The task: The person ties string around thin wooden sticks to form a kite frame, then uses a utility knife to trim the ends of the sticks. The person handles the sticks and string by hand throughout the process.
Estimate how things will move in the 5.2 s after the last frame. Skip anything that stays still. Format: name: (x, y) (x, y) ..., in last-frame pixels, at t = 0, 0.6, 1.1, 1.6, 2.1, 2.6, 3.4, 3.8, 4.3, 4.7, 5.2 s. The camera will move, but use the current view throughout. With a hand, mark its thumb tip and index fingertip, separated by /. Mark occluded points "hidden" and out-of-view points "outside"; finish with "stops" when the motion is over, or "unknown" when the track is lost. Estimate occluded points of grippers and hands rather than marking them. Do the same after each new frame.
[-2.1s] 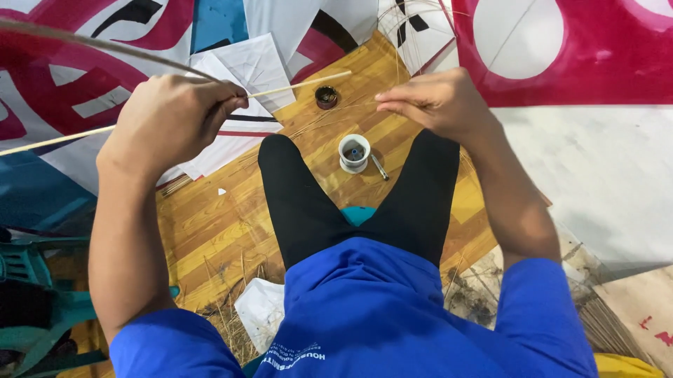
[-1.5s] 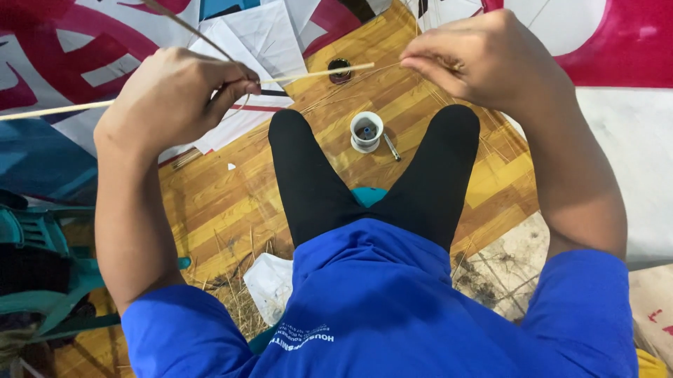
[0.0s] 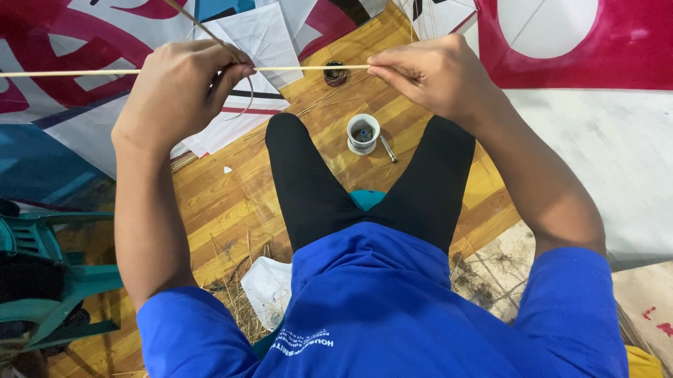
crossed bamboo kite frame: (250, 69) (257, 69) (266, 88) (266, 109) (256, 104) (254, 108) (253, 110) (251, 111) (252, 116) stops
thin white string: (369, 69) (380, 72) (379, 88) (377, 93) (378, 91) (380, 99) (379, 115) (381, 111) (378, 107) (380, 114) (380, 106)
left hand: (249, 67)/(243, 66) (269, 75)/(244, 22) (294, 70)/(292, 54) (361, 87)/(364, 88) (367, 99)/(363, 95) (371, 111)/(364, 111) (369, 108)/(364, 107) (368, 111)/(359, 109) (371, 118)/(363, 118) (366, 112)/(356, 112) (369, 118)/(361, 118)
right hand: (373, 74)/(372, 60) (384, 76)/(384, 65) (384, 94)/(384, 84) (385, 101)/(387, 89) (384, 95)/(386, 80) (382, 91)/(380, 92) (380, 113)/(371, 117) (389, 110)/(382, 113) (382, 102)/(373, 106) (382, 116)/(376, 120) (385, 99)/(378, 106)

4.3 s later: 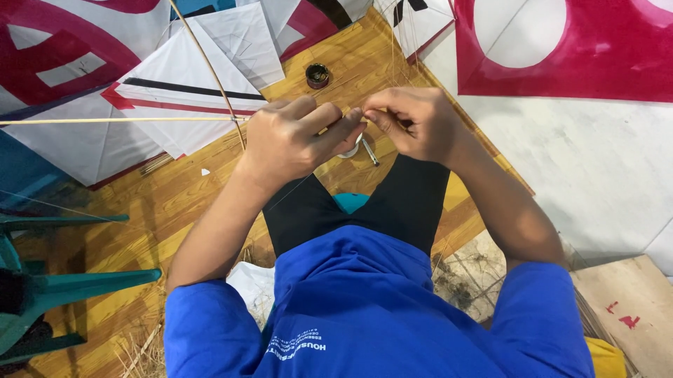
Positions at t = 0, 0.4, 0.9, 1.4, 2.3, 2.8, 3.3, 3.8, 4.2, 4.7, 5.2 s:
crossed bamboo kite frame: (233, 119) (232, 119) (235, 119) (234, 120) (229, 121) (234, 123) (234, 133) (244, 132) (239, 136) stops
thin white string: (363, 112) (364, 119) (365, 111) (363, 121) (361, 120) (366, 112) (361, 124) (372, 124) (365, 125) (371, 125) (365, 128)
right hand: (366, 107)/(357, 111) (366, 121)/(360, 124) (370, 104)/(363, 111) (365, 121)/(365, 131) (366, 118)/(363, 126) (373, 105)/(366, 112) (364, 118)/(364, 131) (378, 114)/(378, 121) (367, 121)/(366, 131) (375, 115)/(377, 122) (366, 129)/(370, 138)

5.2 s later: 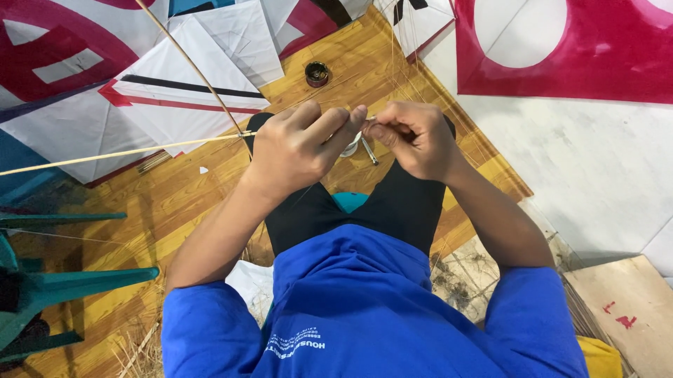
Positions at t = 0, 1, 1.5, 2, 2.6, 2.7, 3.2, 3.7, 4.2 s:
crossed bamboo kite frame: (241, 134) (232, 136) (239, 132) (236, 135) (243, 111) (250, 108) (288, 121) (318, 138) (313, 102)
thin white string: (366, 125) (363, 126) (370, 125) (363, 129) (365, 131) (369, 135) (301, 208) (313, 219) hidden
left hand: (350, 119)/(351, 122) (341, 114)/(347, 119) (348, 126)/(351, 131) (347, 124)/(350, 125) (351, 129)/(344, 132) (359, 137)/(351, 139) (369, 169)/(366, 157) (373, 196)/(360, 165) (265, 72)/(280, 48)
right hand: (368, 126)/(371, 136) (365, 129)/(370, 139) (373, 112)/(373, 121) (367, 122)/(366, 133) (372, 124)/(374, 129) (373, 126)/(375, 128) (402, 88)/(386, 71) (360, 91)/(345, 69) (370, 68)/(359, 63)

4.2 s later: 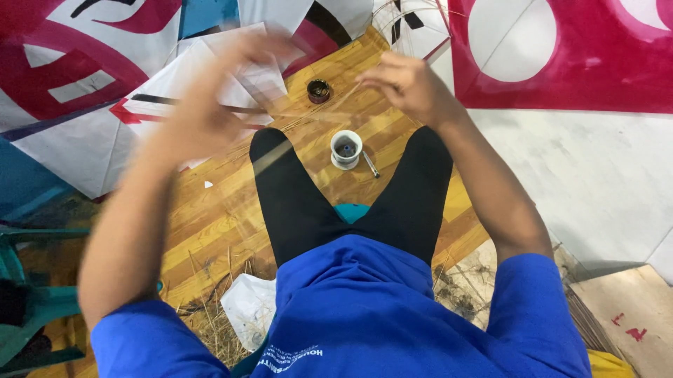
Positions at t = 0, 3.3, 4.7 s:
crossed bamboo kite frame: (316, 116) (209, 69) (62, 49)
thin white string: hidden (417, 38) (416, 72)
left hand: (270, 87)/(284, 66) outside (406, 57)/(410, 59)
right hand: (369, 83)/(359, 79) (451, 61)/(441, 59) (415, 77)/(409, 79)

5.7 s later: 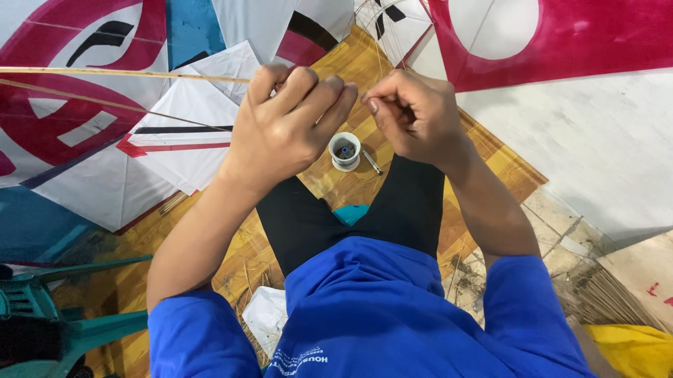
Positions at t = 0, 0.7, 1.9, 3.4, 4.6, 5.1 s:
crossed bamboo kite frame: (63, 73) (25, 107) (25, 125) (33, 136) (33, 144) (39, 168)
thin white string: (363, 99) (351, 105) (347, 110) (341, 115) (333, 133) (323, 145)
left hand: (343, 86)/(349, 84) (336, 95)/(342, 97) (335, 106)/(337, 106) (319, 106)/(321, 112) (317, 134)/(322, 139) (309, 131)/(312, 132)
right hand: (370, 99)/(370, 105) (350, 108)/(358, 118) (349, 111)/(356, 118) (349, 112)/(353, 118) (340, 134)/(342, 135) (330, 151)/(337, 151)

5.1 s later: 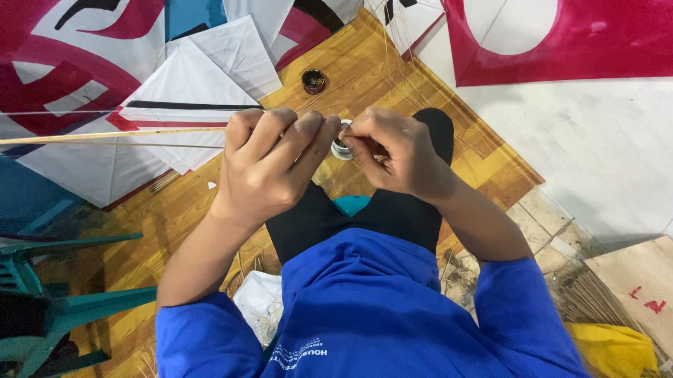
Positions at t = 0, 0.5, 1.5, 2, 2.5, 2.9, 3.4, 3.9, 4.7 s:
crossed bamboo kite frame: (32, 140) (37, 105) (27, 169) (52, 178) (58, 192) (61, 202) (65, 201) (70, 195) (69, 186)
thin white string: (341, 132) (344, 117) (336, 127) (334, 121) (329, 112) (329, 109) (328, 108) (325, 112) (334, 113)
left hand: (328, 116)/(332, 118) (329, 130)/(333, 128) (311, 107)/(320, 115) (319, 112)/(321, 115) (315, 113)/(314, 108) (314, 108)/(312, 107) (313, 111)/(310, 109) (316, 116)/(307, 116) (313, 116)/(328, 104)
right hand: (346, 139)/(353, 140) (352, 121)/(350, 115) (344, 141)/(345, 140) (332, 127)/(352, 127) (337, 119)/(375, 114) (336, 115)/(368, 112) (330, 119)/(345, 102) (325, 121)/(333, 106) (330, 123)/(336, 106)

